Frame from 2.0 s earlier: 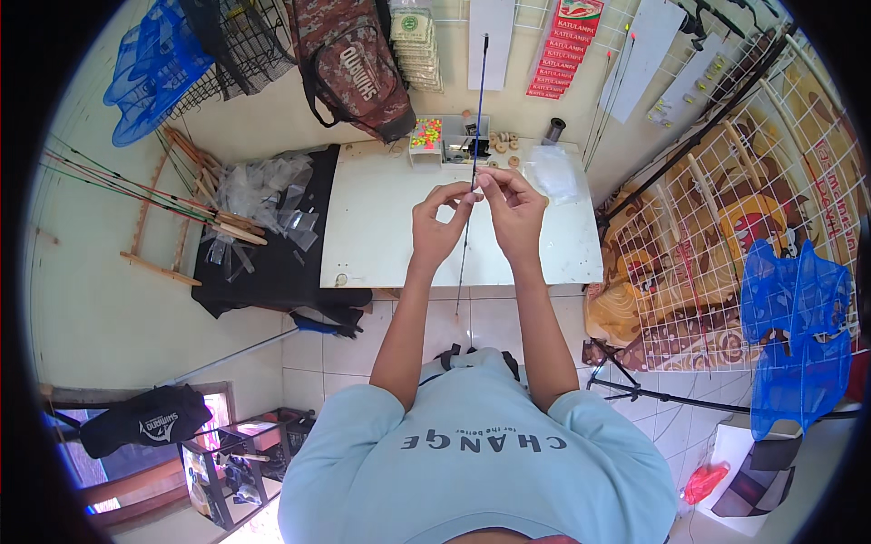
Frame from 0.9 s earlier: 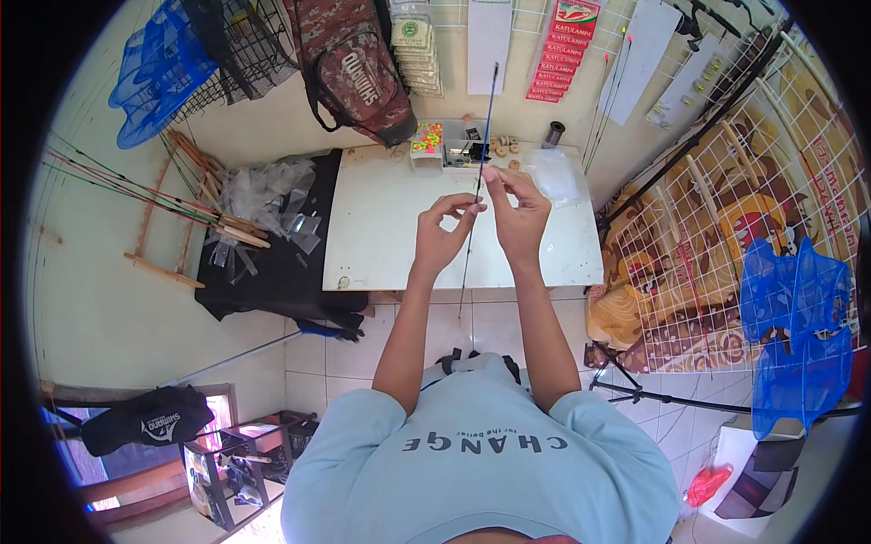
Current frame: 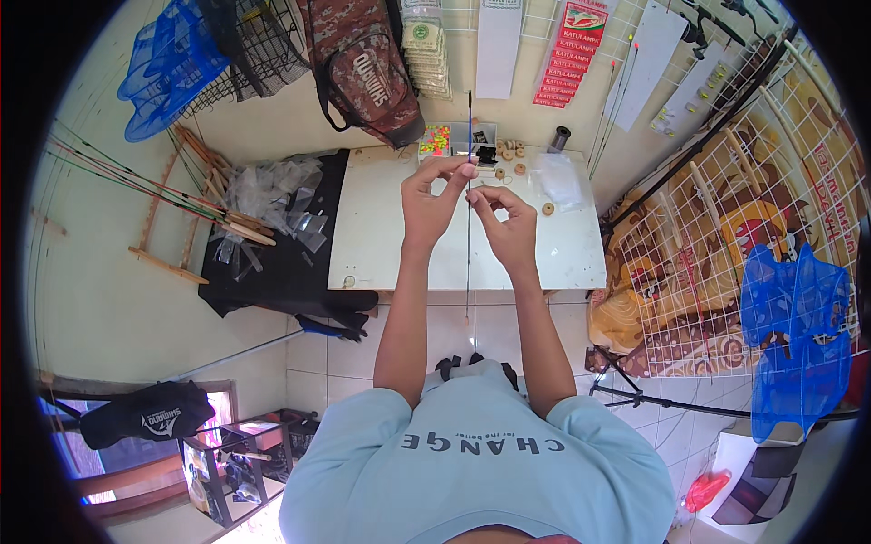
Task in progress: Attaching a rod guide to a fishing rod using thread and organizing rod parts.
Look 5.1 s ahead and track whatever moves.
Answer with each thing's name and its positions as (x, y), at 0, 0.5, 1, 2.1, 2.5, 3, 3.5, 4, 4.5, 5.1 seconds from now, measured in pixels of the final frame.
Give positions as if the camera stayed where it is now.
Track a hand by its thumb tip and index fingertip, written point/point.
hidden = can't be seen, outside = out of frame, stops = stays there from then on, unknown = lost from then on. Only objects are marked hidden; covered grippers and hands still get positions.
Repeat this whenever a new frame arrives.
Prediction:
thin blue and black fishing rod section: (470, 201) (463, 220) (464, 226) (461, 241) (459, 247) (458, 254) (456, 256) (454, 254) (451, 249) (451, 243)
left hand: (469, 169)/(470, 161) (464, 181)/(465, 175) (466, 196)/(465, 184) (461, 205)/(459, 196) (460, 207)/(458, 198) (464, 212)/(462, 204) (462, 214)/(460, 206) (460, 212)/(458, 198) (453, 197)/(453, 188) (454, 185)/(452, 171)
right hand: (474, 198)/(471, 192) (479, 190)/(480, 180) (481, 190)/(485, 181) (475, 193)/(474, 188) (471, 197)/(471, 191) (473, 198)/(474, 197) (470, 202)/(470, 202) (467, 200)/(466, 195) (462, 198)/(464, 188) (459, 187)/(459, 178)

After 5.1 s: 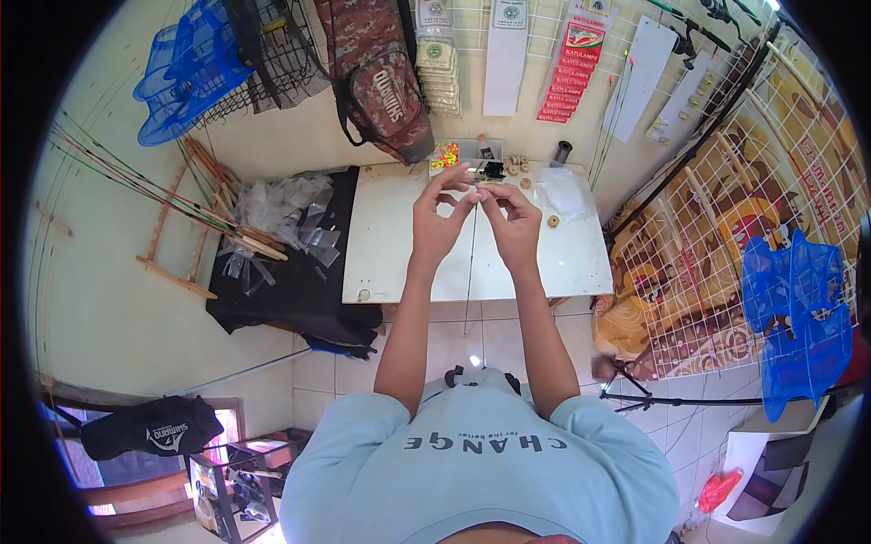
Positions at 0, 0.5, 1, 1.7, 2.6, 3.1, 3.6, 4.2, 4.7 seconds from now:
thin blue and black fishing rod section: (474, 249) (465, 248) (462, 251) (457, 250) (458, 254) (460, 256) (459, 259) (450, 262) (441, 266)
left hand: (476, 194)/(473, 181) (465, 199)/(462, 179) (466, 219)/(466, 210) (457, 244)/(458, 235) (460, 259)/(457, 251) (461, 261)/(459, 252) (461, 265)/(457, 257) (454, 269)/(451, 261) (435, 267)/(439, 261)
right hand: (480, 196)/(479, 187) (481, 206)/(480, 202) (478, 231)/(475, 229) (467, 252)/(465, 249) (464, 261)/(463, 257) (469, 266)/(469, 257) (469, 266)/(469, 258) (465, 271)/(467, 263) (460, 277)/(461, 269)

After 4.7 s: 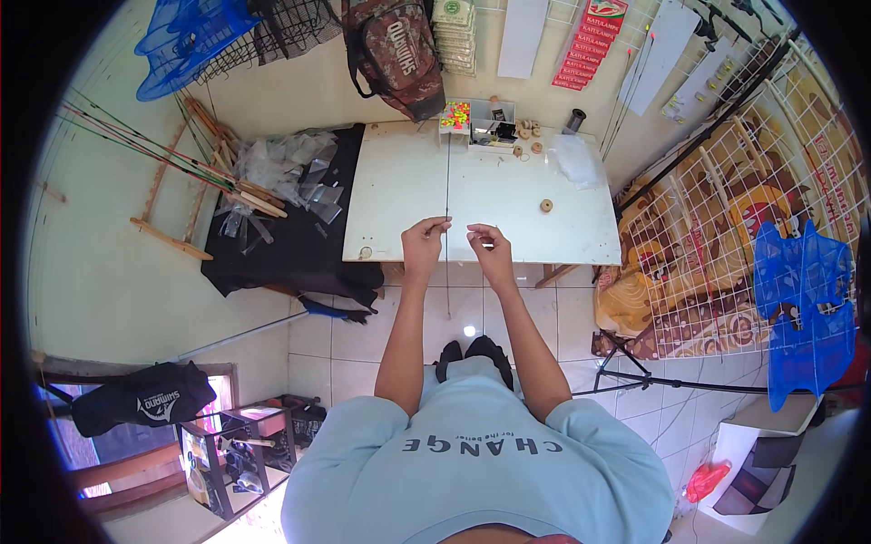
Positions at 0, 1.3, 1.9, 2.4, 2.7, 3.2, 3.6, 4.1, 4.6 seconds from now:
thin blue and black fishing rod section: (448, 223) (442, 219) (424, 215) (415, 219) (416, 215) (421, 220) (421, 220) (430, 220) (410, 223)
left hand: (442, 224)/(446, 218) (439, 220)/(441, 213) (422, 217)/(424, 211) (416, 225)/(414, 219) (417, 217)/(415, 214) (424, 229)/(412, 217) (428, 232)/(404, 213) (430, 232)/(421, 220) (419, 233)/(409, 220)
right hand: (468, 236)/(468, 228) (470, 232)/(467, 227) (464, 229)/(459, 227) (456, 231)/(452, 230) stops

